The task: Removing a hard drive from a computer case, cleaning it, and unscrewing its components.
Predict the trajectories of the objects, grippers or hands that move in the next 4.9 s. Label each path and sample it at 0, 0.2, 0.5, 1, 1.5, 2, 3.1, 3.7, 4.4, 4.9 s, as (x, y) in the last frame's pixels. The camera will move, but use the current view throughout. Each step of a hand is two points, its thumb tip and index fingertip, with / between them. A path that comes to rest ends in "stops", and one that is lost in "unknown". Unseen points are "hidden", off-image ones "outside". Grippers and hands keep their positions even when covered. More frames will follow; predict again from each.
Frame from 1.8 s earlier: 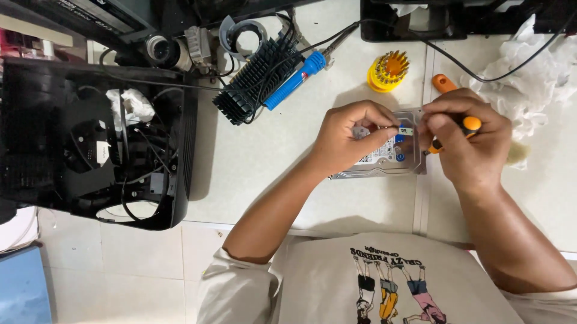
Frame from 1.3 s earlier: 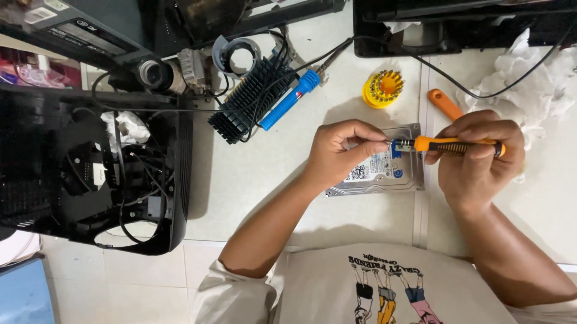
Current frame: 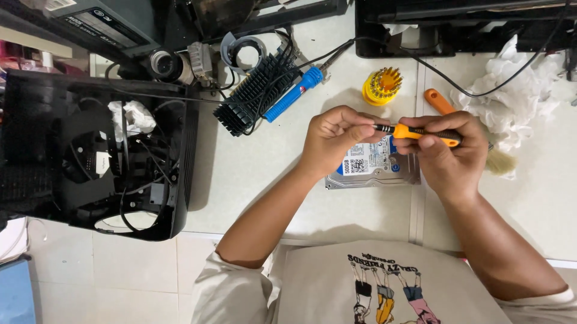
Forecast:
orange and black screwdriver: (419, 133) (438, 126) (468, 133) (433, 147) (423, 157) (412, 165) (417, 155) (408, 175) (396, 137) (400, 145)
silver hard drive with blue and white label: (372, 157) (372, 157) (368, 152) (369, 155) (368, 155) (368, 156) (368, 155) (367, 165) (347, 137) (356, 143)
left hand: (371, 134)/(369, 125) (386, 167)/(385, 113) (356, 169)/(366, 119) (351, 149)/(361, 122) (350, 151)/(359, 122) (349, 152)/(359, 123) (350, 153)/(361, 122) (358, 170)/(369, 130) (357, 171)/(356, 103) (373, 184)/(379, 122)
right hand: (427, 142)/(436, 128) (471, 135)/(471, 96) (515, 135)/(502, 98) (422, 150)/(454, 127) (408, 161)/(441, 140) (404, 173)/(419, 152) (425, 163)/(409, 156) (395, 193)/(410, 165) (385, 141)/(407, 120) (394, 149)/(410, 131)

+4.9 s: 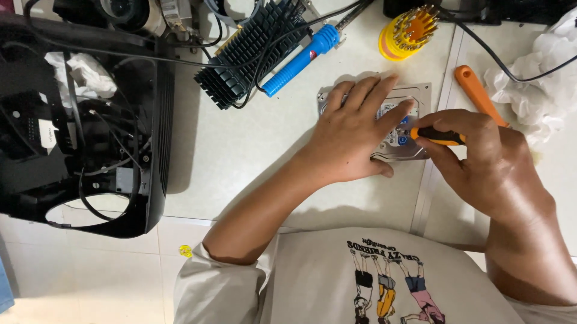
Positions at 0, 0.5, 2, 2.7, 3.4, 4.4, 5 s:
orange and black screwdriver: (435, 136) (423, 134) (442, 134) (445, 133) (446, 132) (449, 133) (442, 135)
left hand: (386, 173)/(407, 102) (382, 169)/(403, 102) (384, 173)/(407, 106) (386, 174)/(408, 105) (386, 173)/(409, 104) (385, 174)/(410, 106) (399, 142)/(405, 124)
right hand: (424, 138)/(454, 121) (407, 145)/(420, 126) (470, 140)/(480, 126) (482, 139)/(474, 132) (474, 149)/(465, 129) (484, 142)/(473, 130) (439, 144)/(466, 129)

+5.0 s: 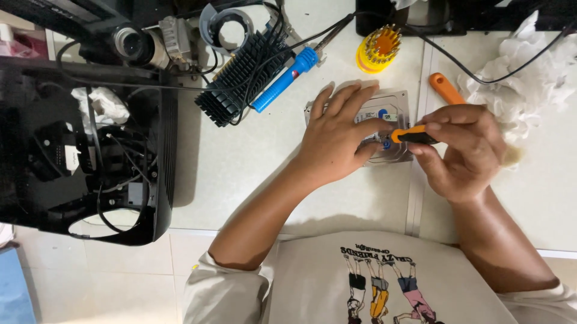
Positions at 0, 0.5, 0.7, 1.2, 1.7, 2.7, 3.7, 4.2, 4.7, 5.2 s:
orange and black screwdriver: (413, 136) (423, 133) (428, 131) (422, 141) (421, 136) (410, 144) (463, 125) (465, 120) (397, 112) (395, 124)
silver hard drive with blue and white label: (358, 130) (361, 122) (363, 121) (363, 122) (361, 124) (359, 123) (364, 127) (363, 127) (360, 126) (351, 120)
left hand: (380, 146)/(383, 129) (384, 136)/(381, 128) (390, 137)/(383, 131) (385, 145)/(387, 132) (387, 145)/(386, 132) (384, 145)/(385, 130) (369, 117)/(366, 114) (359, 141)/(363, 102) (361, 149)/(368, 88) (342, 159)/(357, 83)
right hand: (411, 144)/(432, 129) (411, 149)/(415, 129) (434, 135)/(432, 117) (411, 159)/(415, 147) (424, 148)/(419, 136) (401, 162)/(416, 138) (484, 132)/(513, 117) (481, 127)/(510, 101) (379, 120)/(381, 118) (427, 102)/(428, 95)

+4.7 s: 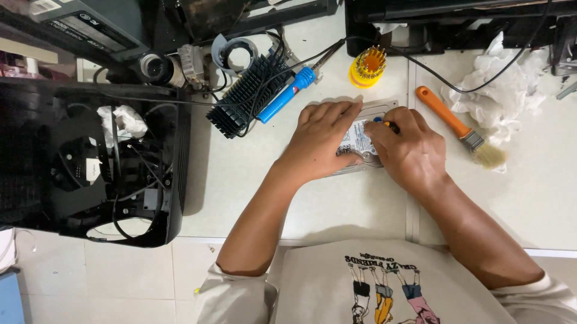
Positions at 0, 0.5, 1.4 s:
orange and black screwdriver: (389, 124) (388, 134) (385, 156)
left hand: (359, 160)/(362, 104) (342, 170)/(352, 100) (345, 149)/(343, 103)
right hand: (374, 132)/(375, 130) (416, 116)/(416, 110) (386, 168)/(400, 149)

